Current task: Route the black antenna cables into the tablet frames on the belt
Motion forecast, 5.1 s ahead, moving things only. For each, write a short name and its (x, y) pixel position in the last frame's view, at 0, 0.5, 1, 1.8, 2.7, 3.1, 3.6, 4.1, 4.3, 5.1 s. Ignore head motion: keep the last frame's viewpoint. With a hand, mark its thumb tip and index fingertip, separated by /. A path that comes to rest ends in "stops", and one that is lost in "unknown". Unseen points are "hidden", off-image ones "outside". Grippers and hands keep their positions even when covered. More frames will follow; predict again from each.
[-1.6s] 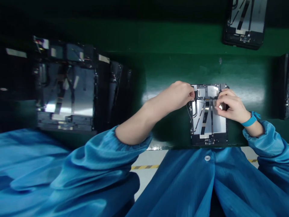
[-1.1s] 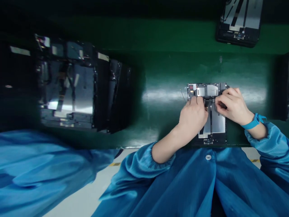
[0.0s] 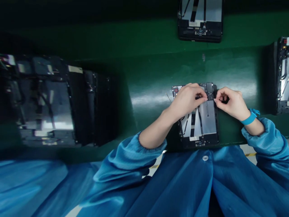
open tablet frame with silver panel: (201, 12) (201, 12) (201, 12) (201, 12) (201, 12) (201, 12) (201, 12) outside (179, 9) outside
left hand: (205, 98)/(205, 100) (209, 98)/(211, 98) (205, 95)/(206, 99) (205, 96)/(207, 99) (206, 95)/(207, 99) (205, 95)/(206, 99) (148, 18)/(151, 37) (142, 18)/(130, 19) (179, 43)/(171, 41) (170, 102)/(171, 110)
right hand: (217, 101)/(218, 100) (212, 99)/(217, 98) (211, 98)/(213, 96) (209, 98)/(214, 95) (210, 98)/(213, 95) (211, 98)/(213, 95) (212, 99)/(211, 97) (224, 91)/(228, 88) (236, 69)/(233, 65) unknown

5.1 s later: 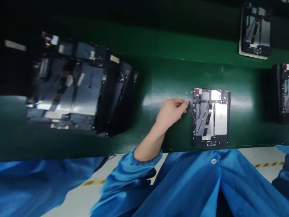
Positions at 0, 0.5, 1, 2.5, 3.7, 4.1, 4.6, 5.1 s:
left hand: (184, 103)/(183, 111) (189, 113)/(191, 113) (189, 110)/(190, 113) (193, 124)/(189, 120) (191, 116)/(186, 110) (192, 107)/(186, 102) (196, 100)/(188, 102) (191, 113)/(189, 99)

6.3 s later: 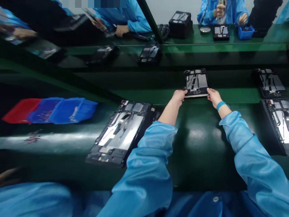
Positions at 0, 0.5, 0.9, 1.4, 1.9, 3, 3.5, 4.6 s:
open tablet frame on pale foam pad: (196, 83) (215, 139) (214, 142) stops
left hand: (189, 89)/(187, 91) (201, 164)/(199, 154) (206, 145)/(206, 147) (191, 143)/(185, 133) (203, 131)/(202, 129) (200, 123)/(199, 129) (199, 124)/(199, 128) (219, 127)/(219, 129)
right hand: (207, 89)/(207, 88) (236, 169)/(234, 159) (216, 115)/(220, 117) (213, 122)/(212, 125) (213, 133)/(212, 137) (214, 134)/(211, 136) (221, 133)/(221, 132) (227, 128)/(228, 127)

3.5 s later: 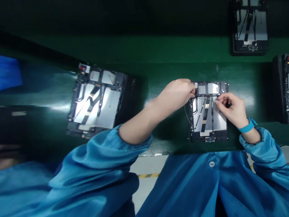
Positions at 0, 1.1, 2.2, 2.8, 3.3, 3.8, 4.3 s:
left hand: (190, 93)/(192, 98) (215, 95)/(215, 97) (220, 93)/(220, 95) (217, 92)/(216, 95) (217, 92)/(216, 94) (216, 92)/(217, 94) (187, 112)/(186, 117)
right hand: (217, 101)/(217, 100) (224, 97)/(226, 96) (222, 92)/(227, 90) (221, 95)/(224, 91) (222, 96)/(224, 91) (223, 95)/(225, 90) (230, 86)/(233, 80)

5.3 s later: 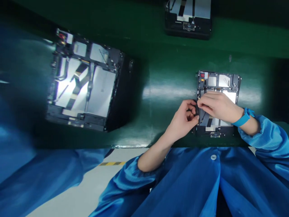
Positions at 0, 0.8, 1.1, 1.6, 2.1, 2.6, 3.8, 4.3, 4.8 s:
open tablet frame on pale foam pad: (218, 105) (218, 105) (218, 105) (218, 105) (215, 106) (210, 100) hidden (81, 82) (81, 82)
open tablet frame with silver panel: (189, 10) (189, 10) (189, 10) (189, 10) (189, 10) (189, 10) hidden hidden (224, 104)
left hand: (199, 119)/(195, 107) (199, 108)/(193, 103) (198, 104)/(193, 98) (198, 92)/(191, 85) (202, 85)/(195, 83) (187, 95)/(185, 81) unknown
right hand: (200, 104)/(199, 110) (203, 95)/(201, 100) (203, 89)/(199, 94) (206, 86)/(202, 81) (218, 84)/(214, 78) (226, 108)/(231, 90) (196, 102)/(190, 101) (211, 80)/(209, 72) (231, 105)/(239, 89)

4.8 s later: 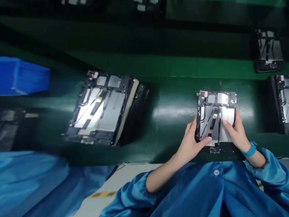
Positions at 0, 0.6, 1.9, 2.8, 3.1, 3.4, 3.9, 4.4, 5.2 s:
open tablet frame with silver panel: (217, 119) (215, 126) stops
left hand: (208, 136)/(199, 115) (203, 132)/(204, 133) (199, 115)/(199, 112) (199, 110)/(198, 113) (200, 108)/(199, 111) (199, 108)/(198, 112) (206, 120)/(208, 119) (214, 123)/(217, 116) (221, 111)/(220, 113)
right hand: (224, 120)/(230, 105) (210, 96)/(210, 98) (217, 118)/(215, 119) (218, 119)/(215, 119) (218, 118)/(214, 118) (221, 114)/(221, 115) (223, 113)/(218, 115) (228, 115)/(229, 114) (228, 114)/(232, 112)

